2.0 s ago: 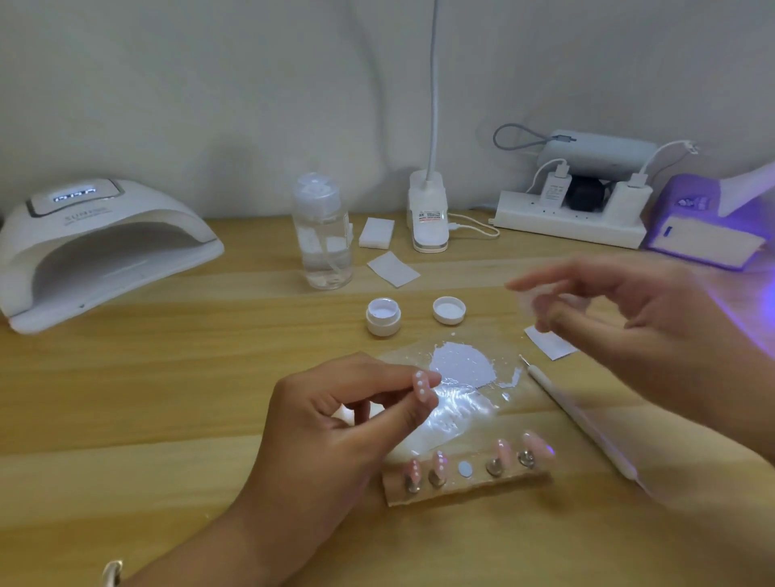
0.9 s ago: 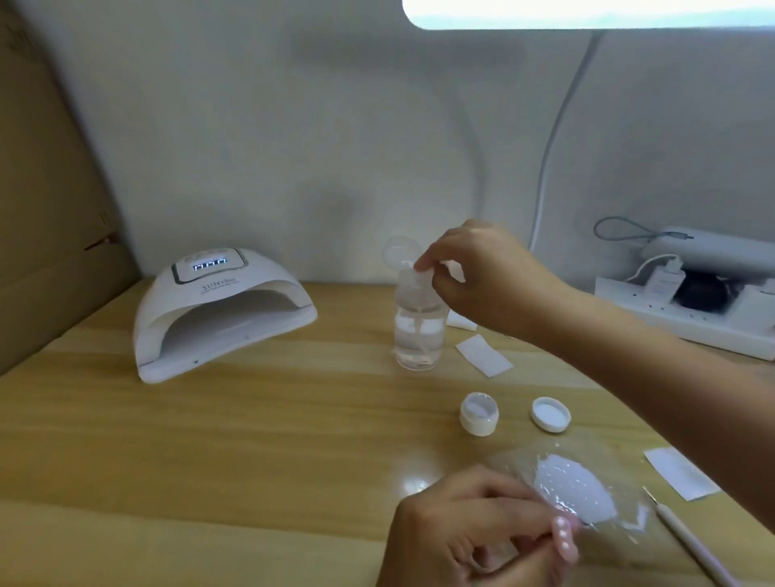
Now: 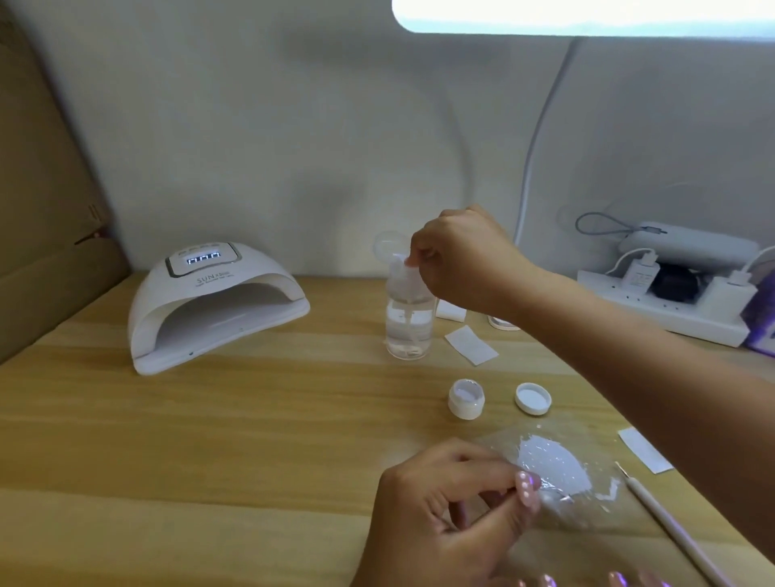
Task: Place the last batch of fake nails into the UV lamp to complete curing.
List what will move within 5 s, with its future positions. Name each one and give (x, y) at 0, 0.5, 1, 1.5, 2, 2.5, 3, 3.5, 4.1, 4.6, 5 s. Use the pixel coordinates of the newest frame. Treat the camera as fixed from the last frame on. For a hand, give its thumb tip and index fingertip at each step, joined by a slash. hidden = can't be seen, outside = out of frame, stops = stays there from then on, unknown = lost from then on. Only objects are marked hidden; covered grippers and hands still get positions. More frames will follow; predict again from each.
pink fake nail on metal stand: (527, 490) (530, 491) (532, 492) (601, 555) (635, 583) (636, 586) outside outside outside outside outside
white lint-free wipe: (402, 265) (410, 257) (608, 396) (674, 561) outside outside outside outside outside outside outside
left hand: (545, 497)/(547, 487) (554, 503)/(554, 491) (553, 507)/(558, 501) (631, 578)/(646, 562) outside outside outside outside outside outside outside
right hand: (430, 245)/(408, 259) (430, 239)/(402, 239) (606, 403)/(615, 402) outside/(705, 566) (740, 558)/(676, 491) outside outside outside outside outside outside

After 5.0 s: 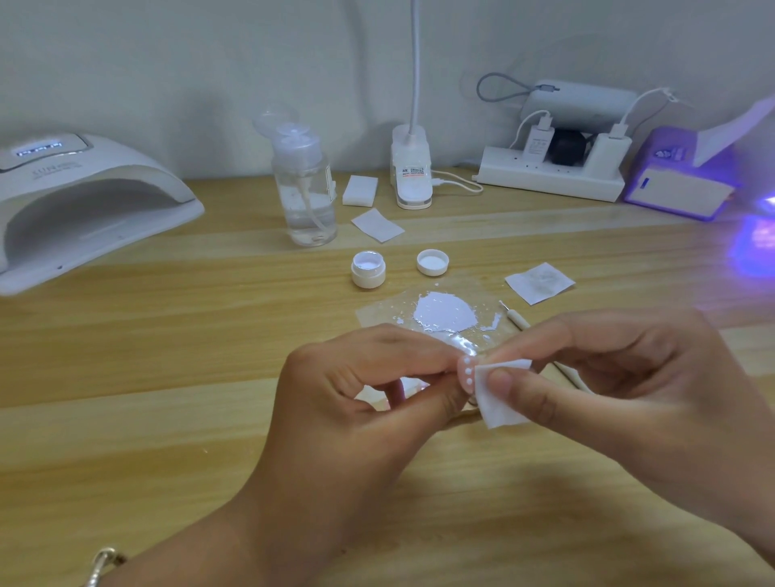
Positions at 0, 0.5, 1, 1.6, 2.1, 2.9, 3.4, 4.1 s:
pink fake nail on metal stand: (466, 374) (474, 384) (470, 377) (472, 382) (413, 284) (473, 366) (467, 391) (455, 391)
white lint-free wipe: (500, 392) (505, 377) (506, 387) (506, 396) (535, 355) (546, 323) (553, 306) (585, 277)
left hand: (489, 381)/(494, 385) (495, 388)/(499, 394) (494, 383)/(497, 386) (487, 391)/(498, 396) (425, 300)/(427, 279) (482, 377)/(477, 379) (490, 401)/(485, 381) (500, 403)/(487, 370)
right hand: (494, 379)/(477, 361) (503, 376)/(492, 364) (508, 374)/(489, 368) (501, 389)/(483, 384) (521, 353)/(519, 363) (549, 316)/(525, 307) (552, 298)/(543, 293) (590, 285)/(571, 260)

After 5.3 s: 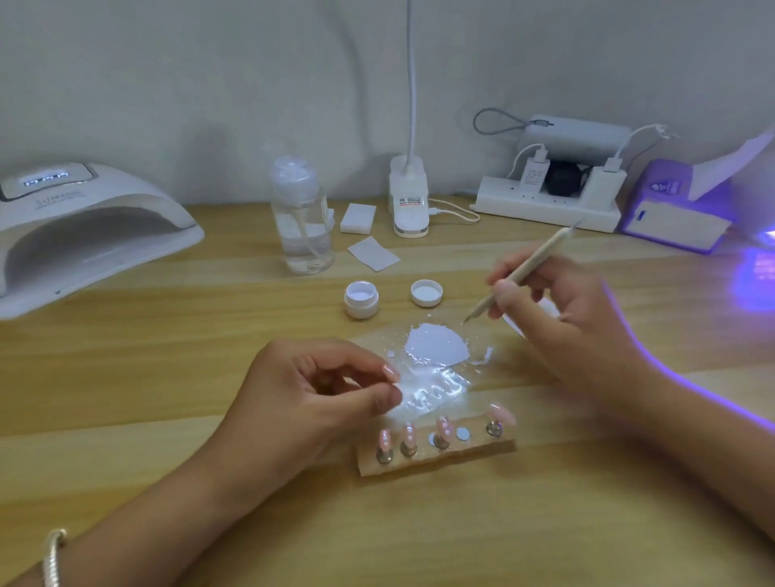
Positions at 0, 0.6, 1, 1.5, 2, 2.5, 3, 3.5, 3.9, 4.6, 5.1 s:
pink fake nail on metal stand: (391, 375) (393, 381) (394, 384) (394, 384) (394, 384) (388, 371) (417, 377) hidden hidden hidden (396, 366)
white nail dotting tool: (523, 270) (487, 292) (485, 298) (480, 306) (490, 297) (530, 289) (586, 274) hidden hidden hidden (483, 261)
left hand: (417, 414)/(400, 382) (402, 406)/(403, 394) (403, 408)/(401, 397) (399, 407)/(403, 395) (395, 402)/(401, 392) (398, 388)/(398, 385) (437, 393)/(430, 385) unknown
right hand: (494, 285)/(489, 285) (458, 313)/(457, 316) (459, 318)/(453, 318) (459, 320)/(450, 319) (465, 316)/(457, 319) (477, 298)/(491, 305) (489, 240)/(482, 309) unknown

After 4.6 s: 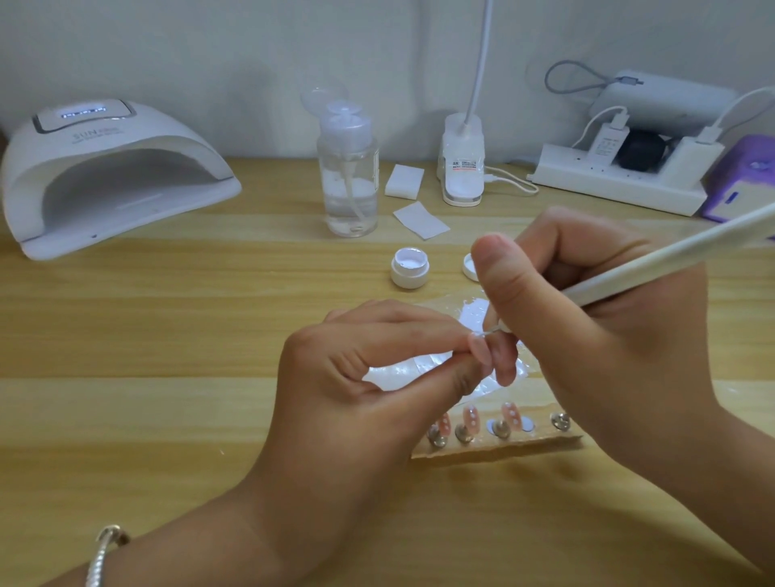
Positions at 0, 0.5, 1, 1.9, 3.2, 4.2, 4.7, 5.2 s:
pink fake nail on metal stand: hidden (468, 341) (445, 341) hidden hidden hidden hidden hidden
white nail dotting tool: hidden (655, 211) (544, 270) hidden hidden hidden hidden hidden

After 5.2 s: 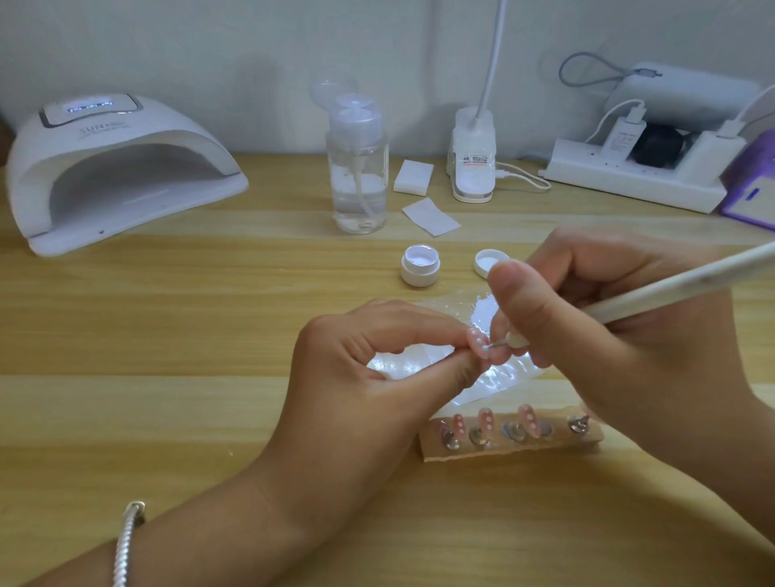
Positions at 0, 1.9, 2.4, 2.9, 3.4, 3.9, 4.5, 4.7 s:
pink fake nail on metal stand: hidden (481, 324) (489, 326) (566, 325) (559, 415) (553, 417) stops
large pink fake nail on metal stand: (581, 422) (581, 422) (581, 422) (581, 422) (581, 422) (585, 412) (478, 317) (444, 305)
white nail dotting tool: hidden hidden hidden (700, 297) (680, 407) (719, 406) (661, 304) (660, 238)

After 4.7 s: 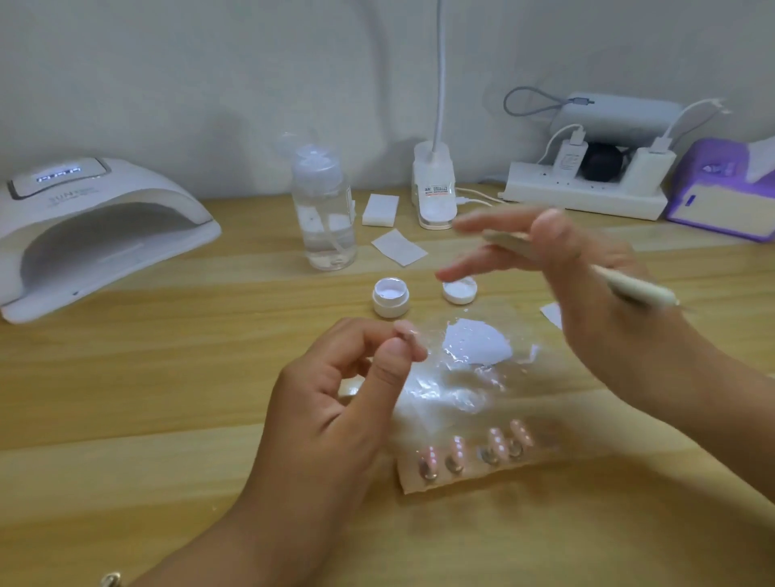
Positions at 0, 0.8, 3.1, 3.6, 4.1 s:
large pink fake nail on metal stand: (409, 339) (441, 381) (468, 388) (466, 384) (442, 366)
white nail dotting tool: (584, 269) (536, 312) hidden (604, 293) (556, 281)
left hand: (410, 345)/(431, 358) (439, 391)/(459, 396) (470, 388)/(486, 393) (468, 385)/(480, 389) (444, 370)/(460, 376)
right hand: (519, 222)/(458, 240) (478, 282)/(475, 333) unknown

